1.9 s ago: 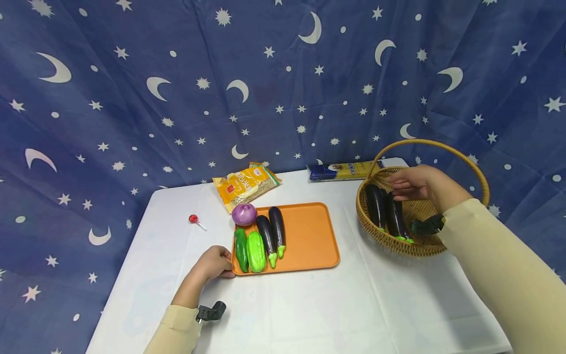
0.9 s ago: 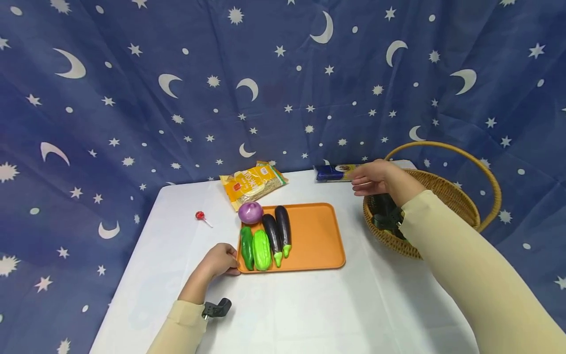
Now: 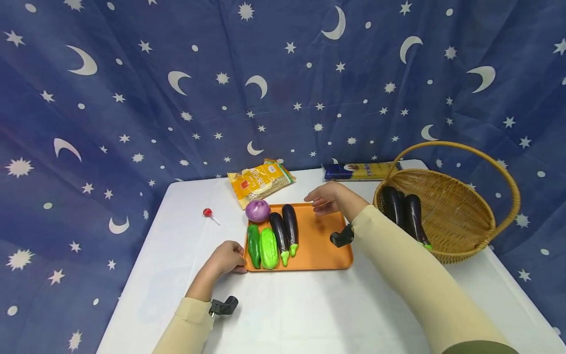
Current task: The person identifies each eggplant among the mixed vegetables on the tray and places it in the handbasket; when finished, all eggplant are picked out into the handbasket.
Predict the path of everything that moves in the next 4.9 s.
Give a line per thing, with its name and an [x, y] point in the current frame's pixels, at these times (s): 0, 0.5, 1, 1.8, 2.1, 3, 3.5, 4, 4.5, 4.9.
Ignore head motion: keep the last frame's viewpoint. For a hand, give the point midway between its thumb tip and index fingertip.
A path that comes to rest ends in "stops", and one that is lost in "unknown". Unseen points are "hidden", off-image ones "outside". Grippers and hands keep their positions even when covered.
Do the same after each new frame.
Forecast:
dark purple eggplant: [290, 227] [290, 227] [290, 227] [291, 229] [292, 226] [306, 205] [322, 196] [344, 192] [375, 189] [393, 192]
right hand: [307, 200] [296, 208] [292, 214] [291, 218] [294, 217] [307, 197] [322, 189] [344, 185] [374, 182] [390, 183]

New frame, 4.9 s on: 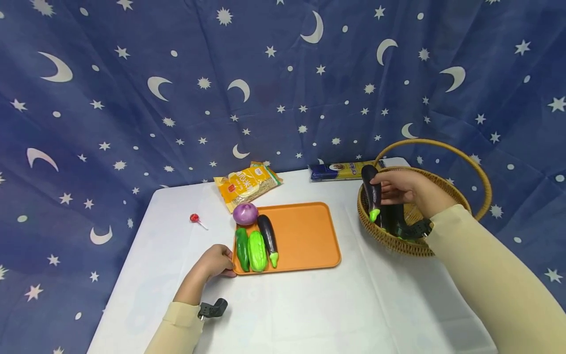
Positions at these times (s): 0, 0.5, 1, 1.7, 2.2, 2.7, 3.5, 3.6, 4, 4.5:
dark purple eggplant: [371, 190] [388, 193] [394, 198] [389, 203] [367, 195] stops
right hand: [372, 181] [387, 186] [392, 193] [393, 191] [388, 175] [364, 173] [312, 184] [306, 188] [283, 204] [270, 217]

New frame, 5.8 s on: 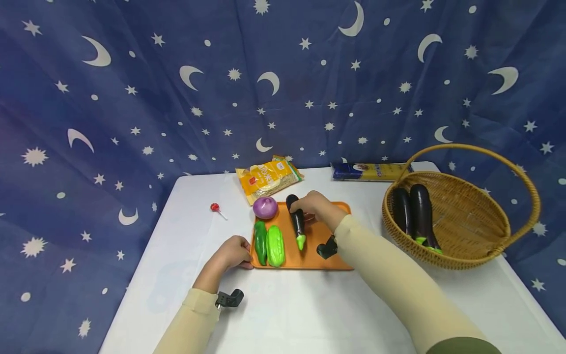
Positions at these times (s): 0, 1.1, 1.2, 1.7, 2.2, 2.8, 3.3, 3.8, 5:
dark purple eggplant: [297, 219] [349, 195] [354, 191] [380, 192] [403, 196] [425, 201] [440, 206] [440, 212] [444, 218]
right hand: [296, 207] [347, 182] [352, 181] [380, 181] [404, 182] [426, 187] [440, 193] [440, 203] [449, 194]

